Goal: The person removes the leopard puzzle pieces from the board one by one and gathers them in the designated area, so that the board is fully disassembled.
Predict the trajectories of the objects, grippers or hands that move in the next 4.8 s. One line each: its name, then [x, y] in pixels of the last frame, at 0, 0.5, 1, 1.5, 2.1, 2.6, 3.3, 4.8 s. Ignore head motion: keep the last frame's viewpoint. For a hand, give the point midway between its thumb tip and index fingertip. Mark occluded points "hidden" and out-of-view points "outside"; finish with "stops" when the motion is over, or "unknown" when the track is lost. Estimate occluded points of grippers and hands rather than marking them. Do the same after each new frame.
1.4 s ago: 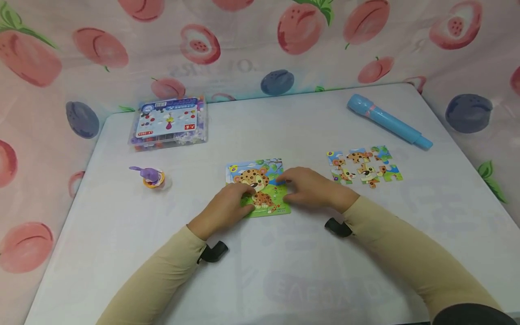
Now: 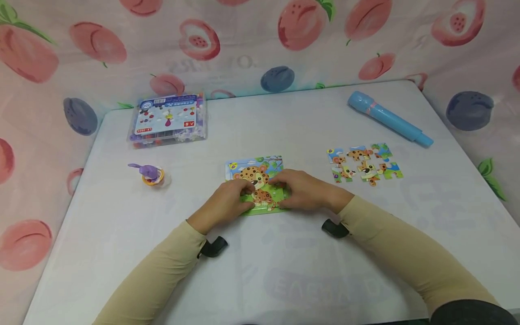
green corner puzzle piece with leopard tail: [277, 197] [277, 197] [277, 197] [277, 196] [277, 193] [277, 191] [280, 195] [318, 179]
right hand: [275, 194] [276, 194] [276, 196] [276, 197] [270, 194] [274, 193] [279, 195] [324, 179]

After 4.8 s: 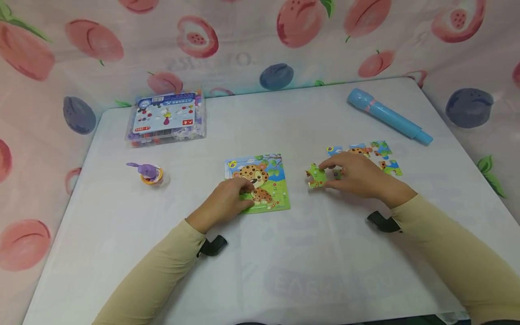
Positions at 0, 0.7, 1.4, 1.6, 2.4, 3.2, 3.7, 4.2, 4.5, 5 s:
green corner puzzle piece with leopard tail: [318, 177] [362, 173] [391, 179] [396, 181] [400, 189] stops
right hand: [324, 178] [367, 174] [398, 178] [404, 181] [406, 188] [405, 187] [406, 181] [383, 169] [362, 164] [330, 162]

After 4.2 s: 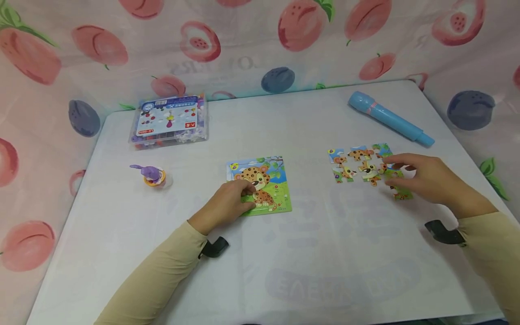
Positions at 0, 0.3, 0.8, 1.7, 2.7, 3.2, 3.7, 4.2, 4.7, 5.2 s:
puzzle piece with leopard body: [262, 200] [262, 200] [262, 200] [262, 200] [261, 199] [260, 200] [261, 197] [261, 197] [273, 192] [304, 182]
right hand: [384, 171] [363, 166] [331, 164] [285, 183] [266, 196] [264, 199] [263, 198] [263, 199] [277, 190] [312, 178]

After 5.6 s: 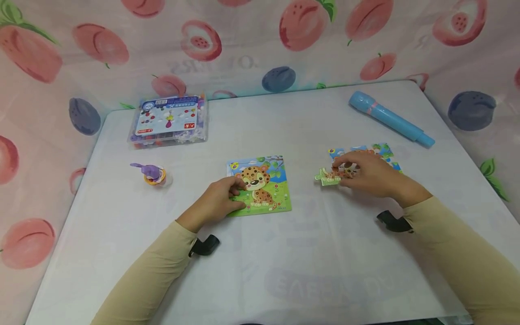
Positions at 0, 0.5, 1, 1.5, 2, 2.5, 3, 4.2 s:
puzzle piece with leopard body: [330, 178] [353, 179] [367, 182] [372, 188] [377, 193] [379, 193] [379, 193] hidden
right hand: [336, 175] [360, 176] [374, 181] [379, 187] [384, 193] [384, 194] [384, 194] [323, 177]

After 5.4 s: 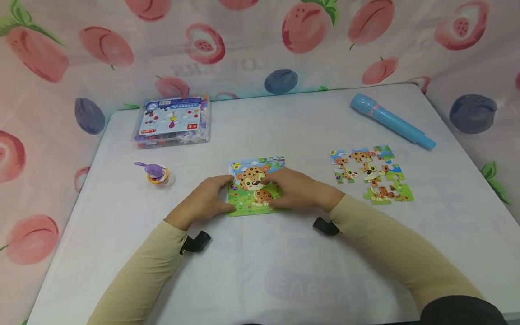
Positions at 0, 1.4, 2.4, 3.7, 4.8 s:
green grass corner puzzle piece: [241, 203] [242, 202] [243, 200] [258, 191] [328, 182]
right hand: [266, 194] [252, 201] [252, 196] [262, 189] [333, 182]

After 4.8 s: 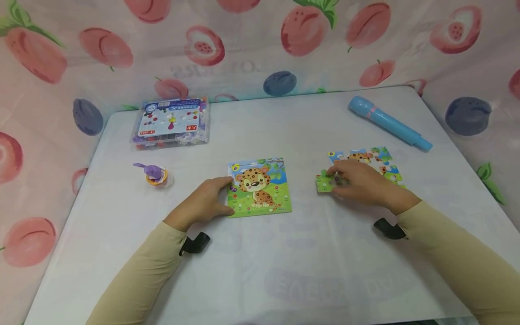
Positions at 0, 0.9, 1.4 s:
green grass corner puzzle piece: [327, 183] [351, 197] [352, 200]
right hand: [331, 183] [355, 197] [354, 200]

